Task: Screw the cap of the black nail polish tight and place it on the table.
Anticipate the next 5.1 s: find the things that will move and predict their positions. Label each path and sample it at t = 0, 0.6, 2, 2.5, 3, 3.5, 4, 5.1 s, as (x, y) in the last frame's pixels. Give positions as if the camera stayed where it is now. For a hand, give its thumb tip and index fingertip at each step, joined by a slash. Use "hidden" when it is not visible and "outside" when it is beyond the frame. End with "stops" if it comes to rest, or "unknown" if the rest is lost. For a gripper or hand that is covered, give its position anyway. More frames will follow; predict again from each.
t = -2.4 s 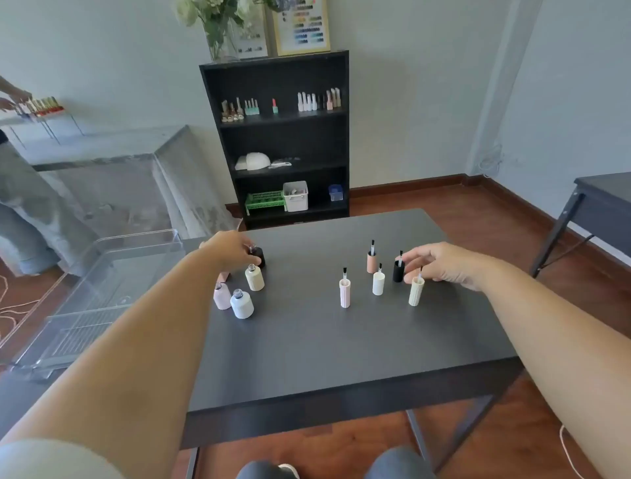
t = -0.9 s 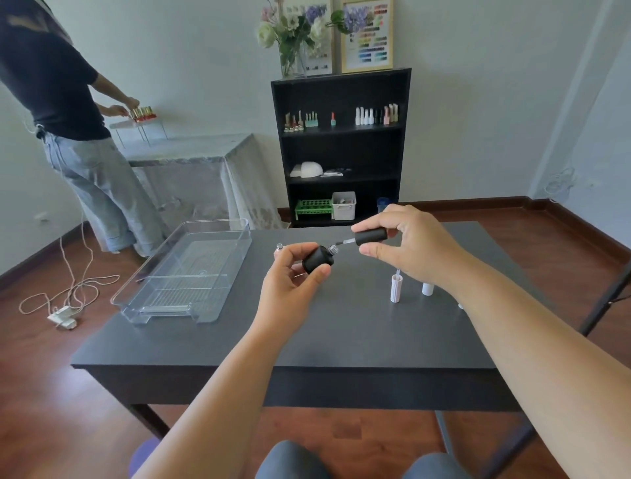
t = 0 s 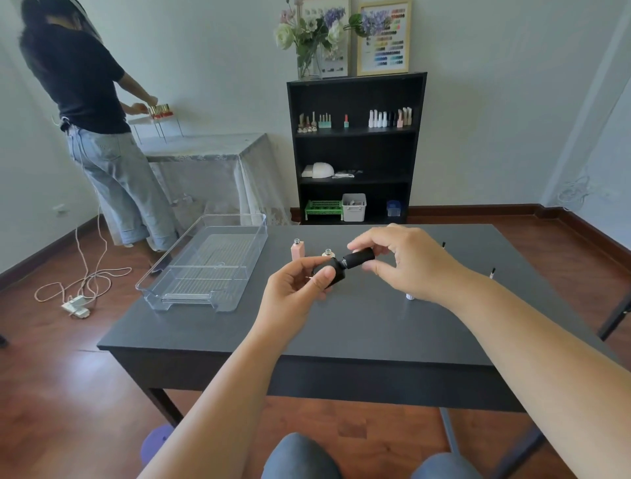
black nail polish bottle: (331, 273) (334, 278) (329, 280) (337, 280) (330, 280) (328, 286) (329, 294) (348, 249)
black brush cap: (359, 258) (369, 268) (351, 275) (359, 275) (350, 273) (348, 280) (348, 283) (348, 231)
left hand: (331, 270)/(332, 263) (345, 283)/(339, 265) (340, 295)/(331, 269) (346, 296)/(337, 270) (342, 294)/(331, 270) (340, 299)/(329, 276) (340, 304)/(330, 286) (327, 257)/(318, 250)
right hand: (363, 265)/(346, 247) (351, 264)/(338, 248) (356, 266)/(353, 263) (359, 260)/(360, 267) (351, 259)/(358, 277) (353, 271)/(355, 282) (348, 265)/(374, 290) (350, 232)/(354, 234)

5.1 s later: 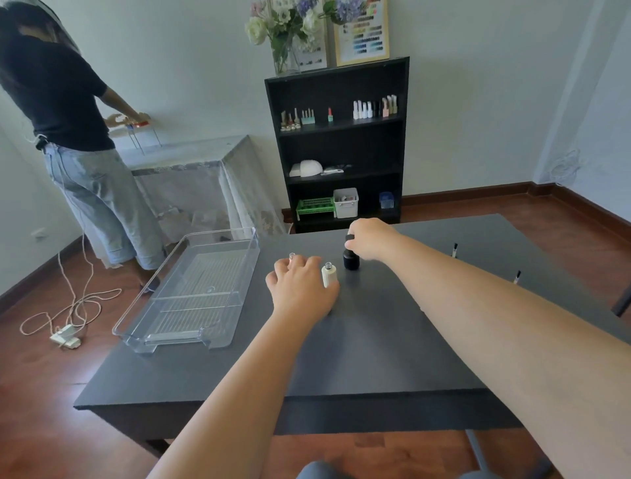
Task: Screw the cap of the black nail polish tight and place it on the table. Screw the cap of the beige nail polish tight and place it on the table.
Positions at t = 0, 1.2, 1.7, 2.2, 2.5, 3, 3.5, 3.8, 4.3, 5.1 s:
beige nail polish bottle: (329, 276) (392, 318) (367, 322) (365, 324) (371, 330) (376, 337) (374, 323) (372, 314) (367, 304) (361, 283)
beige brush cap: (516, 281) (513, 296) (439, 330) (431, 333) (421, 332) (413, 334) (407, 327) (415, 313) (411, 299) (401, 280)
left hand: (329, 273)/(318, 264) (401, 323)/(403, 305) (375, 329)/(376, 309) (373, 332)/(375, 312) (378, 340)/(382, 320) (382, 334)/(384, 323) (388, 338)/(381, 316) (386, 328)/(372, 313) (383, 318)/(366, 306) (378, 296)/(359, 285)
right hand: (352, 240)/(356, 241) (498, 302)/(504, 298) (426, 337)/(425, 323) (418, 342)/(416, 322) (413, 341)/(408, 320) (413, 334)/(404, 323) (408, 318)/(394, 315) (422, 317)/(410, 301) (426, 295)/(420, 273) (411, 272)/(402, 264)

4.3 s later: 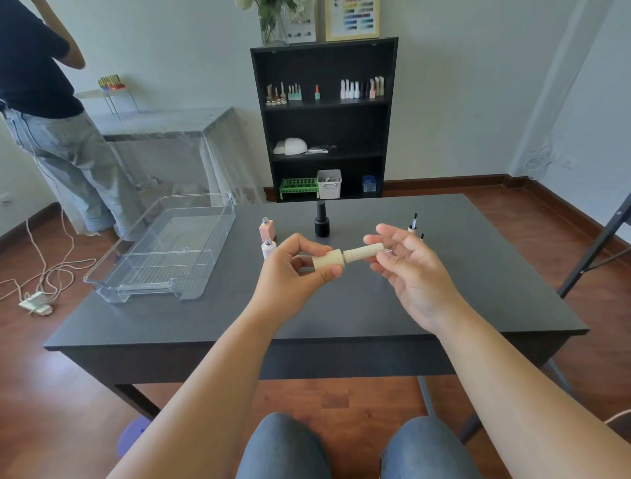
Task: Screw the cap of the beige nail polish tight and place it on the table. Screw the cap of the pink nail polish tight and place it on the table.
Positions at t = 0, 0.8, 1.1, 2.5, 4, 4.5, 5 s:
beige nail polish bottle: (328, 261) (323, 241) (324, 233) (341, 233) stops
beige brush cap: (363, 252) (355, 233) (352, 222) (342, 210) stops
round pale pink nail polish bottle: (268, 249) hidden hidden (266, 249) (332, 282) stops
pale pink brush cap: (385, 255) (385, 255) (385, 255) (385, 255) (363, 232) (363, 237) (363, 256)
left hand: (339, 270)/(325, 259) (335, 249)/(317, 237) (337, 241)/(315, 232) (273, 256)/(268, 240) (343, 289)/(330, 278) (342, 288)/(329, 276) (344, 292)/(336, 276)
right hand: (378, 251)/(374, 231) (366, 229)/(359, 222) (361, 210)/(357, 208) (355, 220)/(358, 203) (353, 242)/(356, 223) (354, 247)/(358, 226) (354, 265)/(355, 247)

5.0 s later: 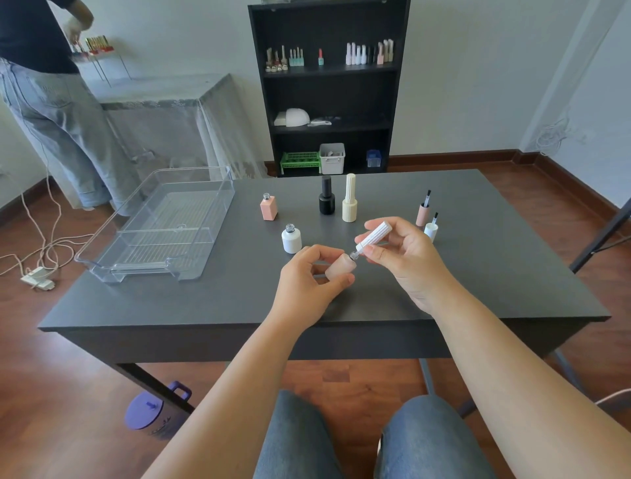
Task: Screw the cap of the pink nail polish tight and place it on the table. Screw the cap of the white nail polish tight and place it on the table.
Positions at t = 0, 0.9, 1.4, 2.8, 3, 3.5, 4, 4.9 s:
round pale pink nail polish bottle: (341, 267) (343, 270) (339, 267) (338, 265) (337, 264) (331, 218) stops
pale pink brush cap: (374, 237) (373, 264) (369, 258) (364, 249) (359, 244) (331, 197) stops
white nail polish bottle: (292, 240) (292, 240) (292, 240) (292, 240) (292, 240) (292, 240) (298, 240) (337, 235)
white brush cap: (431, 231) (431, 231) (431, 231) (431, 231) (431, 231) (431, 231) (414, 230) (386, 228)
left hand: (352, 275)/(344, 258) (350, 282)/(354, 255) (347, 277)/(348, 251) (347, 277)/(343, 255) (346, 273)/(340, 251) (305, 241)/(280, 214) (306, 244)/(299, 230) (345, 239)/(337, 223)
right hand: (363, 246)/(364, 227) (378, 249)/(388, 280) (376, 255)/(378, 251) (376, 242)/(363, 235) (366, 234)/(359, 229) (326, 185)/(325, 188) (384, 198)/(385, 182) (380, 236)/(375, 221)

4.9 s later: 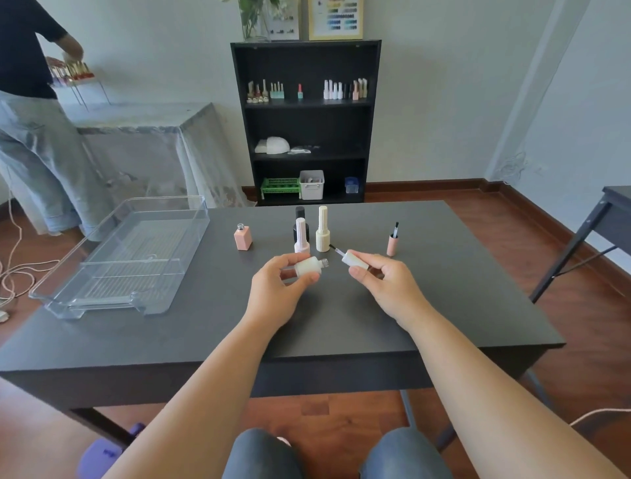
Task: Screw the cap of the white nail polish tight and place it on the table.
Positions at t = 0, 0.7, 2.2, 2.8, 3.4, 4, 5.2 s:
white nail polish bottle: (309, 267) (304, 268) (313, 280) (312, 279) (311, 279) (312, 280) (325, 257)
white brush cap: (355, 261) (349, 272) (337, 278) (333, 276) (333, 275) (330, 276) (327, 240)
left hand: (317, 270)/(309, 254) (310, 270)/(305, 253) (321, 293)/(316, 271) (321, 293)/(314, 272) (321, 293)/(313, 273) (322, 295)/(312, 275) (245, 240)/(233, 231)
right hand: (351, 267)/(346, 252) (346, 277)/(340, 262) (339, 275)/(338, 270) (341, 259)/(345, 245) (342, 262)/(335, 267) (336, 266)/(333, 271) (395, 239)/(414, 230)

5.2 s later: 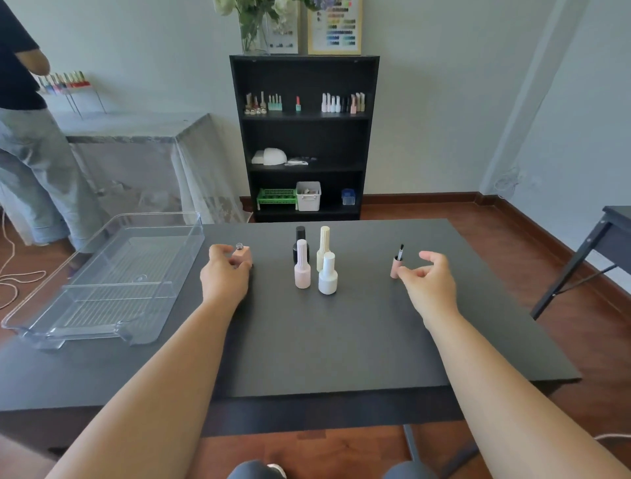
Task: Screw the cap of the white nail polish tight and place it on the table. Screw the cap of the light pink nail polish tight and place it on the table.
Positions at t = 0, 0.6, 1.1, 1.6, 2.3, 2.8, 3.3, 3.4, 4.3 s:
square peach-pink nail polish bottle: (242, 257) (285, 274) (302, 305) (301, 309) (311, 318) (311, 313) (305, 307) (303, 307) (304, 299)
peach-pink brush cap: (396, 268) (384, 262) (365, 295) (365, 296) (348, 309) (348, 305) (339, 298) (336, 296) (332, 282)
left hand: (242, 261)/(230, 251) (292, 277)/(286, 265) (302, 304)/(302, 291) (303, 307)/(303, 290) (311, 313)/(319, 311) (323, 327)/(314, 310) (318, 319)/(305, 304) (316, 317)/(303, 303) (318, 309)/(299, 300)
right hand: (401, 263)/(419, 253) (379, 264)/(374, 256) (358, 303)/(352, 280) (359, 305)/(349, 279) (363, 313)/(344, 308) (357, 276)/(351, 285) (343, 271)/(344, 272) (341, 274)/(336, 267) (334, 276)/(330, 269)

